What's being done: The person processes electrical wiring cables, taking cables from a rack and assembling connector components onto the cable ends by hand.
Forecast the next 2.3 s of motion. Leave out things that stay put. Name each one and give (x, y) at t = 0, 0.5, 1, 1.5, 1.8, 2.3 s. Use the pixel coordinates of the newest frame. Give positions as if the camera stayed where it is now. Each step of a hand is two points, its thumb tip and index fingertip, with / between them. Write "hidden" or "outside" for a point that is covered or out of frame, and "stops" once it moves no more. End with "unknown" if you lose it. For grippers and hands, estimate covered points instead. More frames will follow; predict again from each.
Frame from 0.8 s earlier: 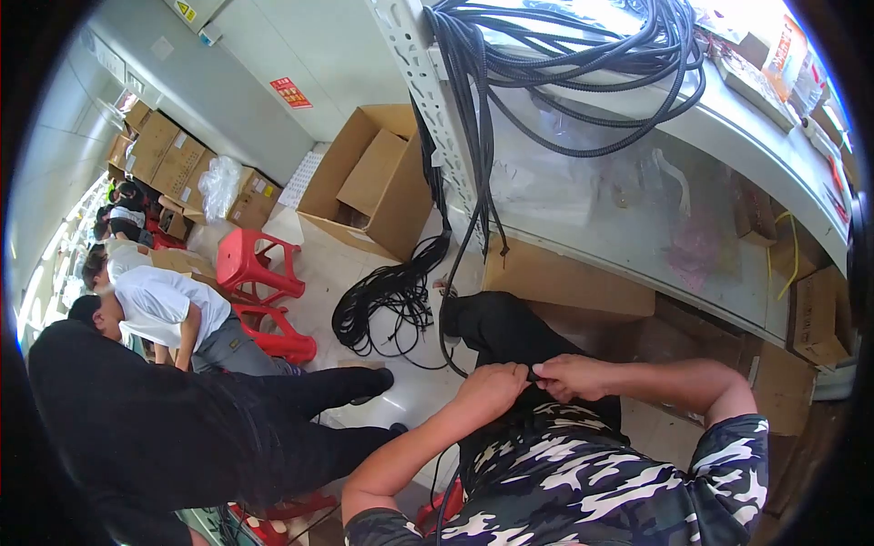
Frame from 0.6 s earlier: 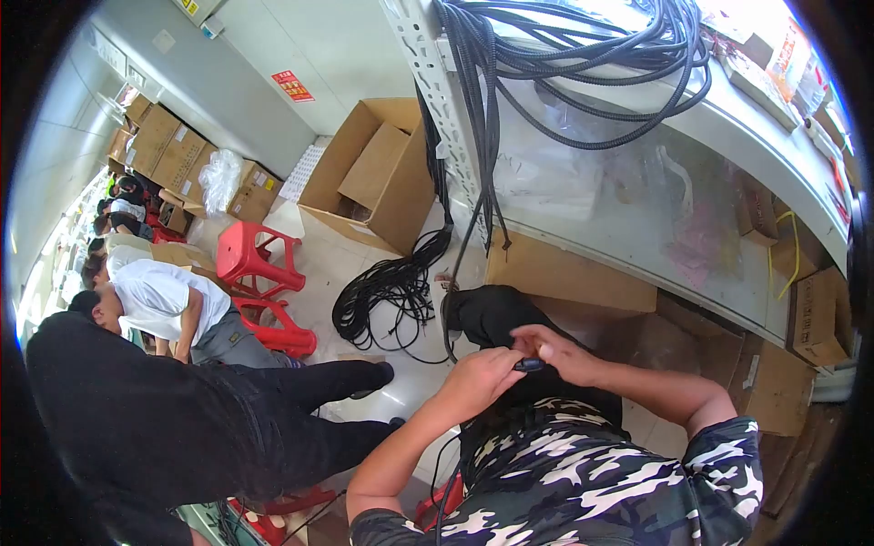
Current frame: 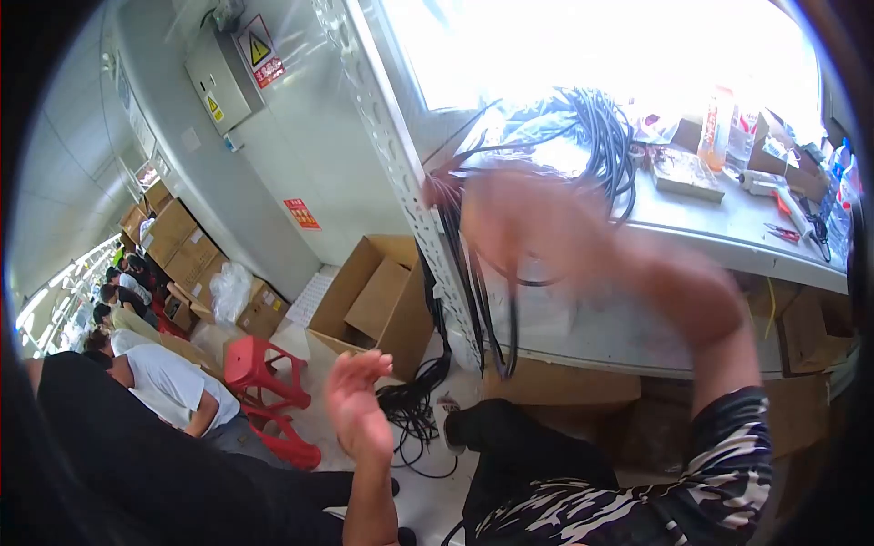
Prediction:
black corrugated cable with connector: hidden (472, 295) (452, 334) (475, 312) (460, 313) (460, 317)
left hand: (355, 401)/(355, 353) (473, 322)/(461, 306) (465, 368)/(467, 363) (561, 432)/(570, 395) (526, 421)/(508, 407) (536, 409)/(546, 403)
right hand: (491, 227)/(458, 203) (516, 384)/(504, 370) (496, 391)/(495, 384) (573, 431)/(565, 417) (602, 432)/(595, 424) (589, 319)/(585, 300)

